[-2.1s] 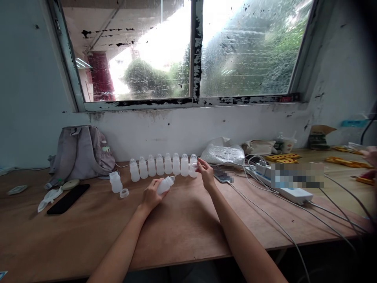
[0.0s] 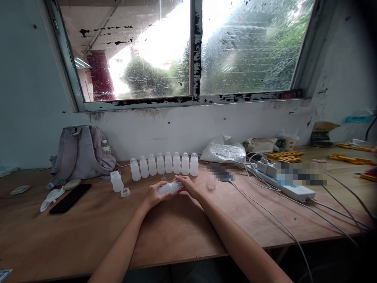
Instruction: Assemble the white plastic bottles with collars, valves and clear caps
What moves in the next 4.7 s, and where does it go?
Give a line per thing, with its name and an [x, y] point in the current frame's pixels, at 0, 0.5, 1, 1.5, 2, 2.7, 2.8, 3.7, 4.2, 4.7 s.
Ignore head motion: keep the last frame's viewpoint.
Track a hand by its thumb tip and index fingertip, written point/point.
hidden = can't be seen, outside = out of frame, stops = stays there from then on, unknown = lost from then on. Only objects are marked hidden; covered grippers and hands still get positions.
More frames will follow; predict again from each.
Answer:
white plastic bottle with collar: [168, 189] [167, 190] [168, 192] [168, 193] [171, 191] [164, 184] [163, 183] [128, 178] [126, 176] [126, 175]
clear plastic cap: [177, 186] [177, 187] [180, 190] [179, 191] [181, 189] [163, 174] [161, 172] [126, 166] stops
left hand: [170, 194]/[169, 184] [170, 196]/[169, 185] [171, 198]/[171, 186] [171, 198]/[170, 187] [171, 196]/[171, 186] [169, 193]/[163, 179] [167, 188]/[158, 173] [132, 163]/[129, 162] [127, 163]/[124, 162] [131, 189]/[129, 189]
right hand: [176, 176]/[174, 181] [174, 177]/[174, 183] [177, 175]/[174, 185] [174, 178]/[173, 186] [178, 174]/[175, 182] [179, 173]/[174, 174] [178, 174]/[174, 175] [175, 179]/[173, 179] [173, 180]/[172, 180] [169, 186]/[168, 184]

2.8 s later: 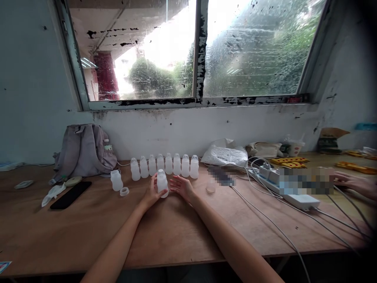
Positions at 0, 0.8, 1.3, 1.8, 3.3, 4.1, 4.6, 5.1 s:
white plastic bottle with collar: [162, 184] [127, 178] [126, 176] stops
clear plastic cap: [161, 173] [126, 166] stops
white collar ring: [124, 192] [124, 192] [124, 192] hidden [160, 186] [164, 185] stops
left hand: [166, 190]/[157, 174] [132, 163]/[129, 162] [128, 163]/[124, 162] [130, 189]/[129, 188] [165, 188]/[163, 185] [160, 181]/[162, 180] [163, 186]/[166, 184] [163, 189]/[167, 185]
right hand: [178, 176]/[173, 177] [174, 180]/[172, 180] [173, 181]/[171, 182] [168, 187]/[167, 186] [169, 182]/[165, 183] [168, 185]/[168, 184] stops

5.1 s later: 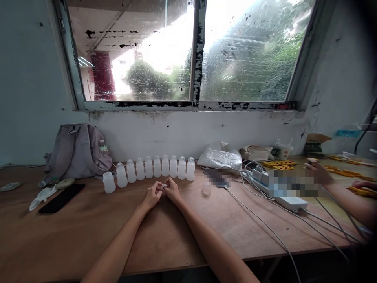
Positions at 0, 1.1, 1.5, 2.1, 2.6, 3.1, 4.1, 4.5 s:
white plastic bottle: [109, 182] [106, 179] [159, 184] [161, 187] [158, 188] [157, 188] [157, 191] [160, 191]
left hand: [160, 191]/[163, 187] [113, 179]/[100, 177] [159, 189]/[158, 177] [160, 193]/[162, 180] [157, 193]/[159, 180] [156, 194]/[159, 181] [158, 185]/[161, 186] [164, 184]/[164, 190]
right hand: [166, 188]/[166, 186] [169, 186]/[166, 184] [168, 181]/[167, 178] [171, 178]/[167, 173] [168, 180]/[169, 178] [167, 181]/[167, 180] [166, 179]/[162, 179] [167, 177]/[163, 178]

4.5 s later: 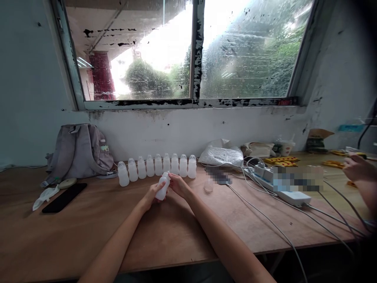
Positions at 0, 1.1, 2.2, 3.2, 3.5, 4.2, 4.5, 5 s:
white plastic bottle: [162, 188] [162, 184] [169, 191] [176, 199] [177, 200] [176, 196] [139, 190] [114, 181]
white collar ring: [166, 178] [167, 179] [177, 188] [185, 197] [186, 198] [184, 192] [148, 184] [112, 174]
clear plastic cap: [209, 187] [209, 187] [181, 186] [190, 196] [192, 197] [189, 189] [150, 181] [111, 170]
left hand: [165, 182]/[166, 187] [165, 189]/[161, 178] [171, 197]/[170, 186] [177, 207]/[179, 196] [179, 208]/[178, 197] [176, 202]/[179, 189] [137, 198]/[136, 190] [120, 187]/[112, 184]
right hand: [169, 174]/[165, 175] [186, 183]/[182, 178] [181, 182]/[180, 183] [185, 177]/[182, 192] [185, 178]/[184, 191] [189, 174]/[185, 181] [188, 176]/[185, 183] [184, 178]/[182, 186]

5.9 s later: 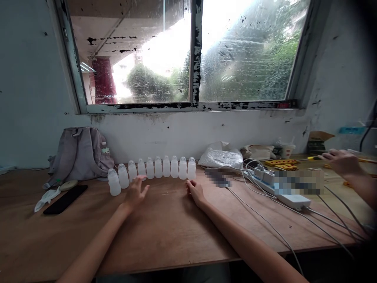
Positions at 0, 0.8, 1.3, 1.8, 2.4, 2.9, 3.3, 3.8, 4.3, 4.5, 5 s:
white plastic bottle: [191, 171] [192, 169] [169, 173] [157, 185] [158, 186] [162, 189] [164, 189] [164, 189] [160, 193] stops
clear plastic cap: [192, 160] [193, 161] [181, 169] [165, 182] hidden hidden hidden [171, 186] [170, 186] [170, 185] [177, 176]
white collar with nipple valve: [192, 164] [192, 164] hidden hidden hidden hidden hidden hidden [167, 187] [167, 187] [166, 184]
left hand: [147, 185]/[147, 177] [158, 189]/[162, 186] [162, 187]/[157, 176] [158, 188]/[157, 179] [157, 189]/[160, 181] [163, 194]/[162, 186] [166, 195]/[164, 187] [169, 195]/[166, 186] [168, 193]/[167, 187] [168, 193]/[167, 187] [166, 187]/[165, 186]
right hand: [187, 180]/[187, 182] [188, 176]/[194, 173] [169, 182]/[172, 173] [164, 183]/[164, 175] [164, 180]/[165, 188] [167, 180]/[170, 189] [167, 180]/[172, 188] [170, 178]/[174, 188] [170, 177]/[174, 187] [170, 177]/[174, 186] [175, 174]/[176, 175]

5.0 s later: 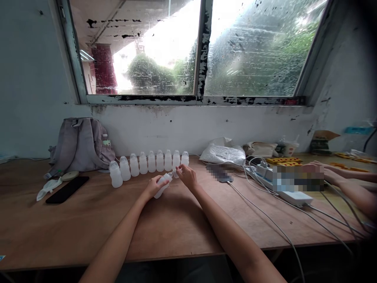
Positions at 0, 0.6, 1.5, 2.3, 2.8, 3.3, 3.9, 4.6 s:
white plastic bottle: [161, 186] [159, 185] [165, 190] [162, 190] [157, 175] [183, 158] [196, 166] [193, 167]
clear plastic cap: [179, 171] [184, 173] [194, 178] stops
left hand: [168, 180]/[167, 180] [165, 179]/[162, 175] [167, 183]/[172, 185] [167, 184]/[169, 185] [157, 174]/[155, 171] [163, 176]/[159, 171] [165, 183]/[163, 177] [165, 186]/[166, 179]
right hand: [177, 169]/[178, 170] [189, 172]/[191, 170] [166, 170]/[160, 169] [174, 167]/[173, 171] [167, 175]/[167, 175] [180, 164]/[183, 159] [195, 170]/[197, 167] [201, 167]/[201, 167]

